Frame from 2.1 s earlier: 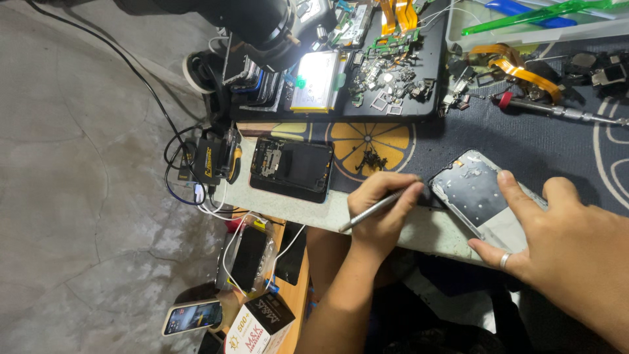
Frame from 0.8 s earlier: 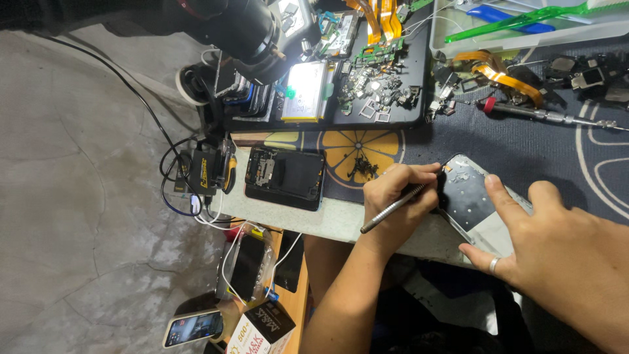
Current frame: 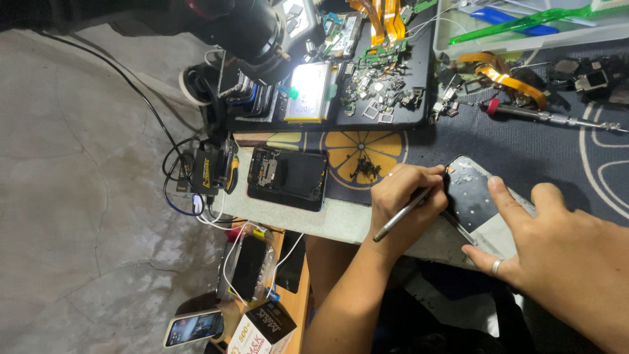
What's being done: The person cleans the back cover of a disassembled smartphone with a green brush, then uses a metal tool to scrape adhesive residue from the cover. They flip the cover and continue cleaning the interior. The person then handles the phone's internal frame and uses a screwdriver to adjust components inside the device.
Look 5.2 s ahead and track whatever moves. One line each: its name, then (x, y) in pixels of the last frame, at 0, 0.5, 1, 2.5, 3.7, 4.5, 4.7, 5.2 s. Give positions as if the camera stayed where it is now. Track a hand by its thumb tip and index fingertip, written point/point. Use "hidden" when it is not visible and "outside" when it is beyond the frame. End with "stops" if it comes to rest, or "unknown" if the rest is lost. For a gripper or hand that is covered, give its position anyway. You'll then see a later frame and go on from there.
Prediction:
smartphone internal frame: (485, 209) (485, 211) (486, 210) (487, 209) (483, 209) (476, 228) (465, 223) (465, 222)
silver metal scraper knife: (406, 209) (409, 203) (378, 187) (400, 192) (404, 198) (485, 126) (521, 26) outside
left hand: (441, 185)/(435, 177) (446, 181)/(440, 174) (427, 170)/(426, 160) (438, 176)/(431, 167) (444, 168)/(439, 161) (449, 130)/(432, 118) (491, 54)/(480, 39) (511, 42)/(523, 26)
right hand: (472, 255)/(498, 185) (472, 256)/(497, 187) (474, 258)/(500, 188) (471, 255)/(499, 184) (469, 253)/(495, 183) (486, 273)/(483, 203) (477, 271)/(467, 194) (476, 269)/(463, 192)

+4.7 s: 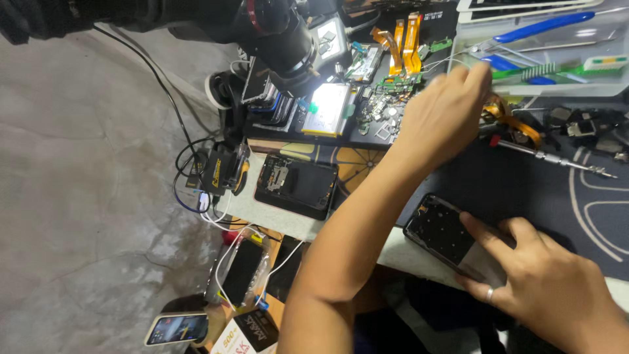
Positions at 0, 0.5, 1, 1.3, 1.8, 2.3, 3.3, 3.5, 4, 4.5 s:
smartphone internal frame: (460, 242) (460, 241) (463, 242) (477, 244) (480, 246) (485, 241) (490, 248) (515, 240) (559, 163) (553, 203)
silver metal scraper knife: (519, 73) (574, 41) (476, 67) stops
green toothbrush: (555, 69) (555, 69) (582, 34) (443, 130) (393, 204) (414, 249) (356, 239) (388, 251) (366, 200) (414, 240)
left hand: (492, 94)/(484, 81) (509, 87)/(521, 75) (537, 51)/(539, 41) (416, 159)/(426, 137) (388, 228)/(400, 208) (389, 263)/(394, 252) (364, 263)/(365, 250) (367, 272)/(373, 253) (373, 231)/(375, 208) (394, 260)/(403, 237)
right hand: (469, 287)/(464, 215) (468, 285)/(460, 213) (465, 280)/(466, 216) (477, 292)/(468, 226) (478, 286)/(489, 220) (479, 276)/(496, 215) (498, 284)/(507, 222) (519, 272)/(514, 214) (545, 248)/(547, 231) (554, 235)/(550, 237)

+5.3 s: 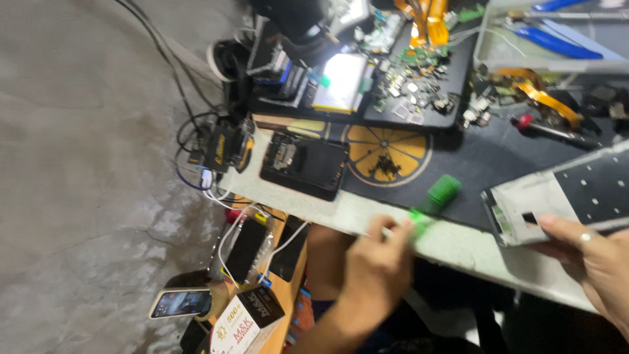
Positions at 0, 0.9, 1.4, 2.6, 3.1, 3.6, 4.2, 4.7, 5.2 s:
smartphone internal frame: (565, 197) (584, 198) (518, 194) (521, 202) (523, 208) (518, 214) (525, 212) (521, 208) (534, 209)
green toothbrush: (417, 220) (449, 237) (498, 257) (423, 230) (404, 223) (437, 199) (428, 195) (431, 189) (411, 211)
left hand: (413, 247)/(418, 231) (430, 263)/(436, 249) (466, 272)/(476, 258) (421, 265)/(424, 243) (395, 261)/(397, 242) (436, 225)/(444, 202) (419, 227)/(422, 211) (420, 220)/(425, 200) (424, 241)/(412, 210)
right hand: (551, 220)/(534, 228) (563, 218)/(556, 208) (555, 232)/(570, 190) (549, 232)/(562, 195) (546, 233)/(561, 203) (544, 245)/(546, 202) (555, 223)/(552, 196) (550, 222)/(551, 199) (567, 217)/(559, 184)

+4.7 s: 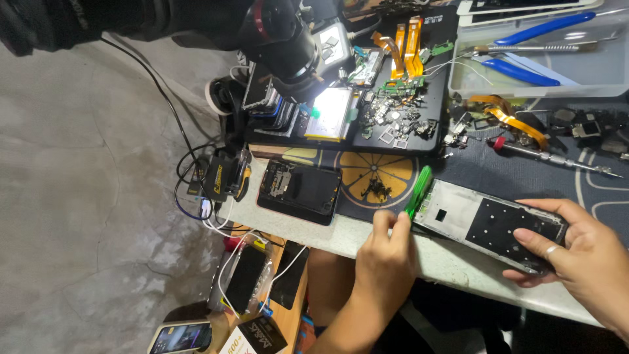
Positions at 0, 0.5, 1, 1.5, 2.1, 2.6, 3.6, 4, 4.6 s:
smartphone internal frame: (487, 224) (497, 225) (535, 184) (544, 195) (529, 199) (533, 202) (498, 219) stops
green toothbrush: (410, 210) (392, 233) (444, 195) (476, 199) (459, 184) (462, 188) (472, 184) (488, 132) (572, 64)
left hand: (403, 240)/(405, 221) (407, 261)/(393, 232) (468, 218)/(459, 219) (493, 223)/(489, 229) (485, 208)/(478, 215) (488, 211)/(482, 219) (442, 187)/(451, 180) (482, 160)/(487, 130) (536, 63)/(563, 51)
right hand: (520, 233)/(520, 211) (533, 227)/(524, 198) outside/(589, 205) (554, 225)/(541, 208) (548, 226)/(538, 215) (535, 233)/(530, 214) (529, 244)/(524, 238) (549, 231)/(549, 223) (499, 268)/(531, 270)

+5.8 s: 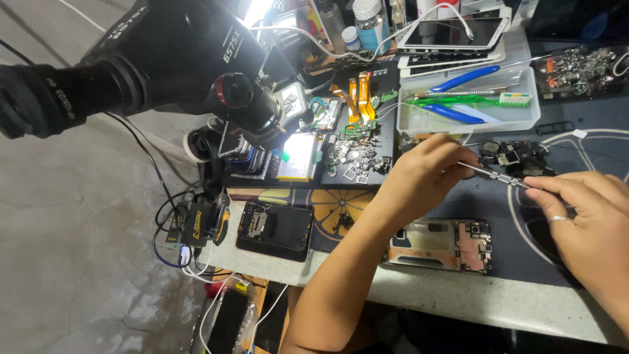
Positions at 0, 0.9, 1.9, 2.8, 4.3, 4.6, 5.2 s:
smartphone internal frame: (434, 244) (434, 244) (448, 245) (403, 237) (402, 233) (404, 234) (408, 235)
red-capped precision screwdriver: (496, 176) (374, 195) (355, 208) (397, 210) (418, 209) (422, 208) (430, 205)
left hand: (469, 173)/(470, 159) (368, 195)/(349, 180) (357, 193)/(336, 185) (409, 208)/(390, 200) (429, 213)/(425, 203) (432, 211)/(434, 197) (429, 209)/(427, 197)
right hand: (531, 192)/(534, 186) (465, 280)/(464, 208) (491, 287)/(481, 215) (453, 280)/(451, 210) (452, 280)/(451, 210) (455, 281)/(459, 201) (455, 282)/(459, 202)

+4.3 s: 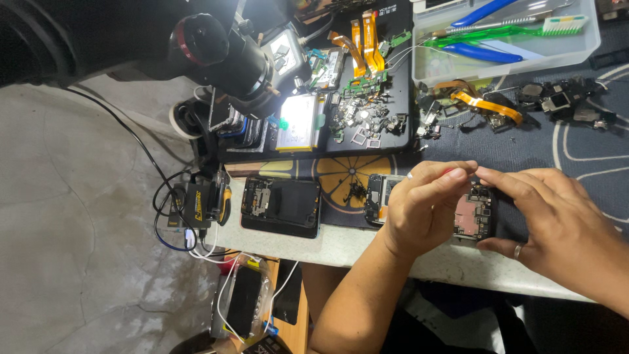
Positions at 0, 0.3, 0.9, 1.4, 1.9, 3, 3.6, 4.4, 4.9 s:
red-capped precision screwdriver: (458, 179) (462, 177) (471, 173) hidden hidden hidden hidden (476, 169) hidden
left hand: (462, 179)/(460, 168) (466, 176)/(472, 160) (462, 174)/(463, 160) (468, 172)/(469, 157) (473, 176)/(484, 162) (462, 169)/(448, 154) (465, 169)/(451, 154) (476, 174)/(470, 157) (479, 178)/(481, 156)
right hand: (484, 249)/(485, 172) (487, 251)/(496, 160) (488, 252)/(496, 161) (488, 252)/(496, 162) (490, 251)/(510, 149) (487, 254)/(517, 143) (487, 255)/(514, 147) (489, 253)/(504, 154) (490, 253)/(505, 149)

